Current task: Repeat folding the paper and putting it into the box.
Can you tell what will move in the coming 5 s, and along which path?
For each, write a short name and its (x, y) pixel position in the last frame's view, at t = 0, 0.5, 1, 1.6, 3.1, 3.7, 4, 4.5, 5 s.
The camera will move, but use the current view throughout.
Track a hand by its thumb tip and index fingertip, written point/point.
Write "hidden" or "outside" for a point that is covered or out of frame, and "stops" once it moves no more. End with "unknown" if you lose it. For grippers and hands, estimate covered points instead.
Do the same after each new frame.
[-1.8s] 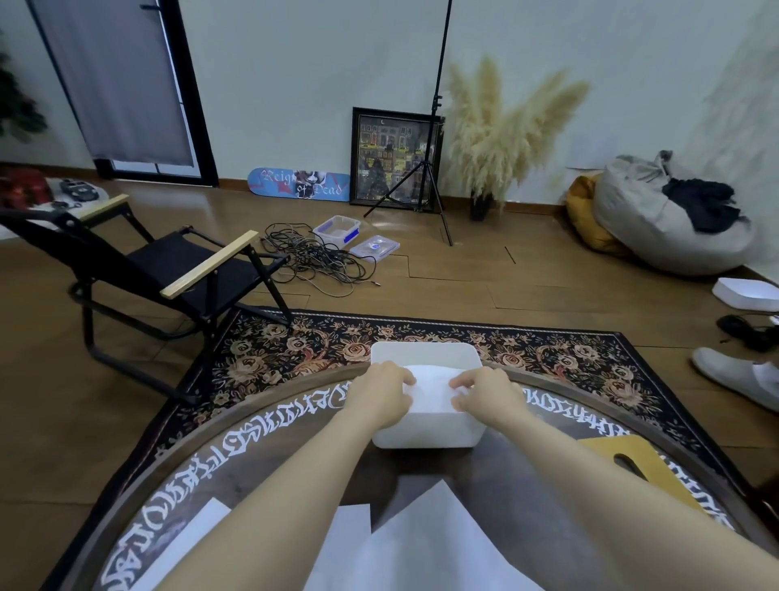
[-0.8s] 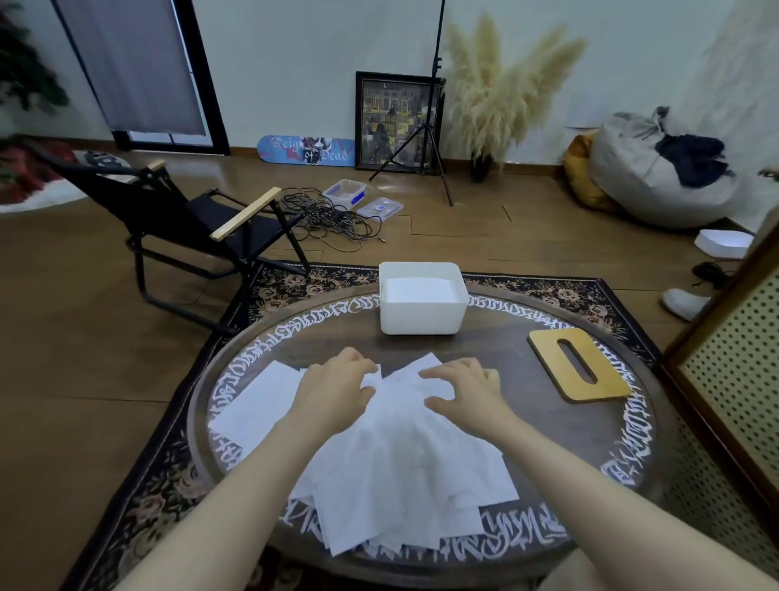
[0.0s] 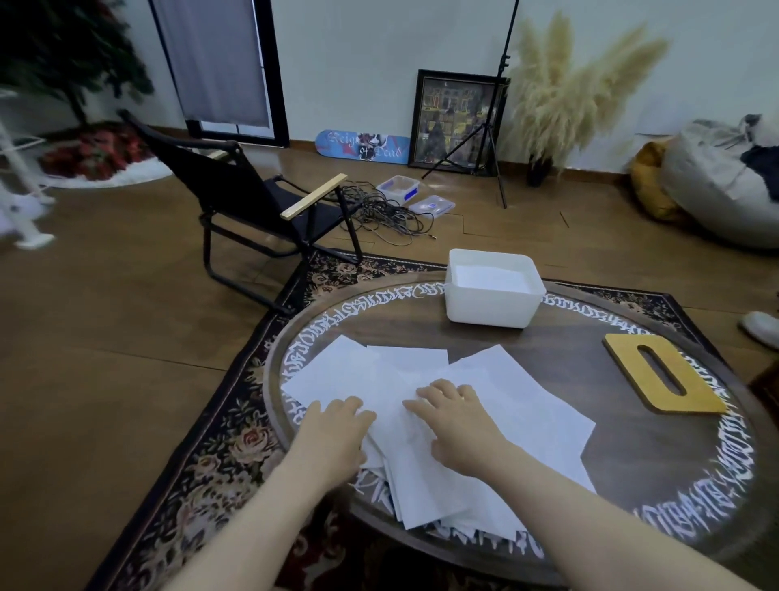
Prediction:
white paper tissue: (380, 408) (387, 399) (397, 392) (390, 418) (372, 417) hidden hidden hidden hidden
white paper tissue: (428, 485) (428, 485) (428, 485) (428, 485) (440, 407) (405, 418) (400, 418) (405, 426) (359, 414)
left hand: (363, 440)/(373, 401) (369, 440)/(382, 386) (394, 394)/(382, 406) (374, 422)/(378, 406) (345, 394)/(349, 403) (376, 401)/(393, 395) (371, 398)/(392, 391) (395, 416)/(394, 404) (346, 405)/(350, 397)
right hand: (444, 445)/(412, 407) (412, 406)/(399, 407) (418, 383)/(425, 403) (419, 418)/(426, 415) (466, 393)/(461, 398) (433, 406)/(428, 407) (419, 410)/(425, 397) (422, 420)/(426, 421) (441, 425)/(455, 412)

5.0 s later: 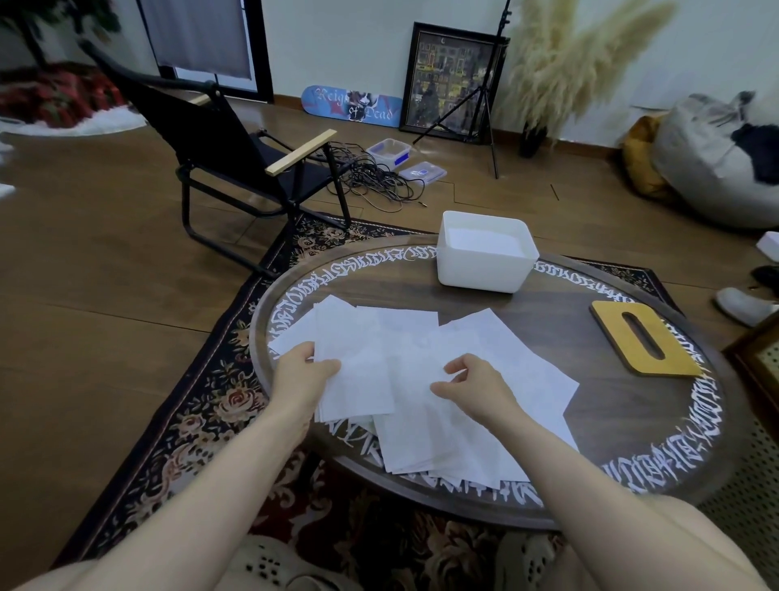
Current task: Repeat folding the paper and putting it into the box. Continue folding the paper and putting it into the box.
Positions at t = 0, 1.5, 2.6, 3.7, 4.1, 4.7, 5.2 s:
white paper tissue: (419, 417) (430, 345) (407, 425) (425, 365) (422, 383) (426, 365) (420, 375)
left hand: (337, 361)/(342, 352) (345, 362)/(354, 361) (403, 408)/(414, 394) (398, 370)/(396, 349) (405, 359)/(397, 344) (405, 372)/(400, 355) (389, 381)/(390, 361)
right hand: (432, 383)/(446, 371) (455, 345)/(456, 345) (425, 383)/(431, 359) (441, 373)/(447, 353) (443, 385)/(451, 370) (444, 371)/(456, 366) (442, 386)/(447, 372)

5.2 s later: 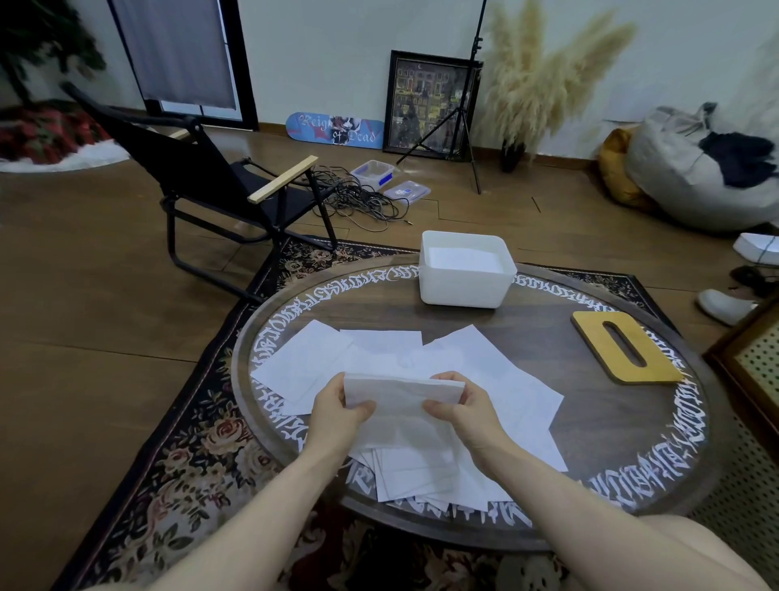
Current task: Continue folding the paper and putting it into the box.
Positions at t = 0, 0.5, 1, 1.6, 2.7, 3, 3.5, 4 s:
white paper tissue: (403, 397) (402, 392) (411, 376) (453, 303) (468, 261) stops
left hand: (372, 406)/(372, 385) (364, 409)/(371, 388) (374, 375)/(369, 370) (413, 311)/(412, 296) (433, 247)/(433, 243) (435, 248)/(434, 242) (435, 250)/(438, 243) (422, 298)/(424, 293)
right hand: (425, 407)/(429, 393) (430, 416)/(427, 393) (444, 393)/(446, 385) (490, 319)/(491, 308) (505, 255)/(506, 248) (508, 255)/(504, 248) (506, 252)/(502, 249) (490, 316)/(488, 301)

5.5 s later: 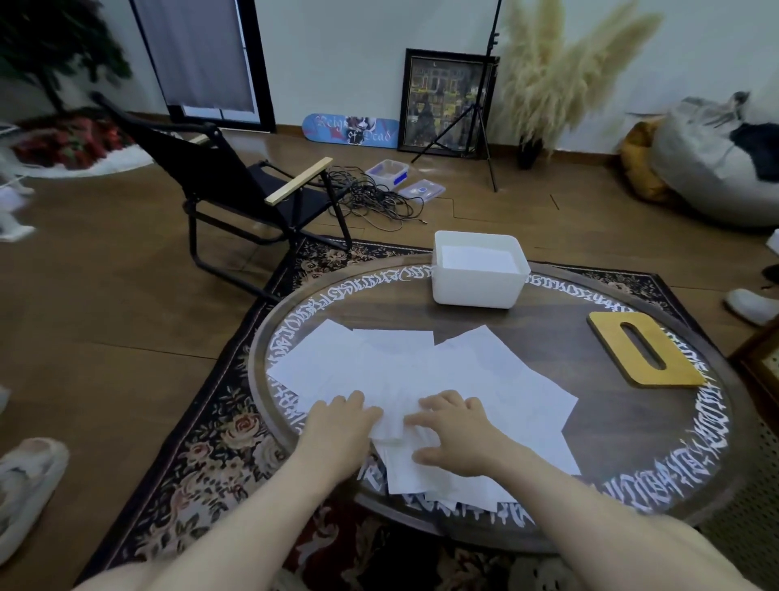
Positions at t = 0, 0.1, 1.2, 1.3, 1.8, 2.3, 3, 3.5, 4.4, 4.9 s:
white paper tissue: (380, 396) (383, 404) (394, 409) (392, 412) (374, 411) (363, 405) (366, 402) (352, 394) (375, 386) (380, 388)
white paper tissue: hidden hidden hidden hidden (429, 429) (423, 417) (423, 411) (436, 390) (421, 380) (425, 386)
left hand: (364, 426)/(373, 411) (357, 416)/(364, 421) (376, 406)/(363, 397) (371, 408)/(364, 398) (355, 409)/(365, 400) (341, 397)/(353, 389) (342, 389)/(351, 380) (329, 386)/(331, 386) (374, 378)/(391, 371) (378, 372)/(396, 366)
right hand: (410, 446)/(401, 415) (396, 418)/(393, 423) (413, 424)/(398, 417) (411, 427)/(398, 420) (431, 408)/(443, 389) (433, 420)/(449, 390) (437, 412)/(449, 415) (458, 390)/(465, 404) (437, 377)/(429, 380) (444, 381)/(449, 388)

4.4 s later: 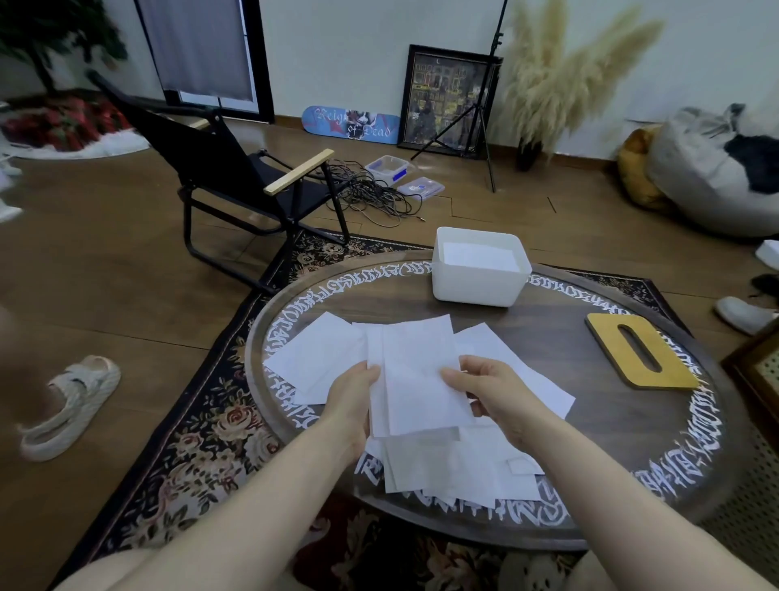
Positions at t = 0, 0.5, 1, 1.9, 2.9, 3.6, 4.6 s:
white paper tissue: (424, 375) (427, 381) (412, 380) (406, 385) (337, 382) (341, 380) hidden
white paper tissue: (422, 463) (422, 463) (422, 463) (422, 463) (422, 463) (421, 415) (414, 379)
left hand: (375, 372)/(392, 366) (380, 366)/(399, 361) (385, 370)/(404, 365) (396, 389)/(398, 371) (320, 384)/(328, 370) (322, 384)/(329, 368) (384, 358)/(396, 365)
right hand: (439, 373)/(431, 375) (447, 378)/(451, 384) (432, 375)/(437, 382) (417, 393)/(432, 397) (440, 413)/(454, 395) (437, 396)/(441, 400) (441, 377)/(441, 379)

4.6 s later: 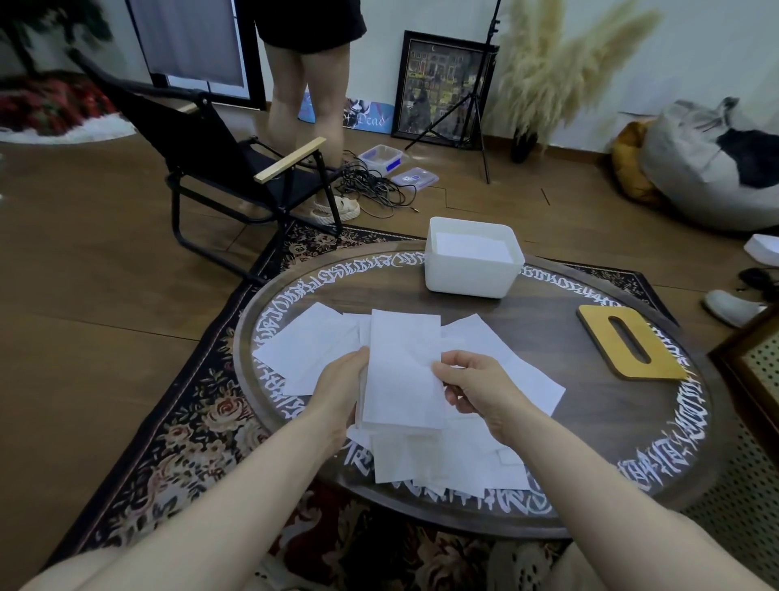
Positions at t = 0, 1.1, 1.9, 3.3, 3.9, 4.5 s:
white paper tissue: (404, 369) (415, 426) (436, 365) (431, 389) stops
left hand: (375, 348)/(387, 356) (406, 407)/(422, 401) (401, 380)/(402, 362) (405, 403)/(409, 382) (405, 402)/(408, 387) (397, 399)/(402, 379)
right hand: (432, 368)/(432, 370) (443, 382)/(438, 382) (453, 382)/(455, 362) (445, 401)/(454, 380) (445, 404)/(449, 380) (455, 399)/(457, 385)

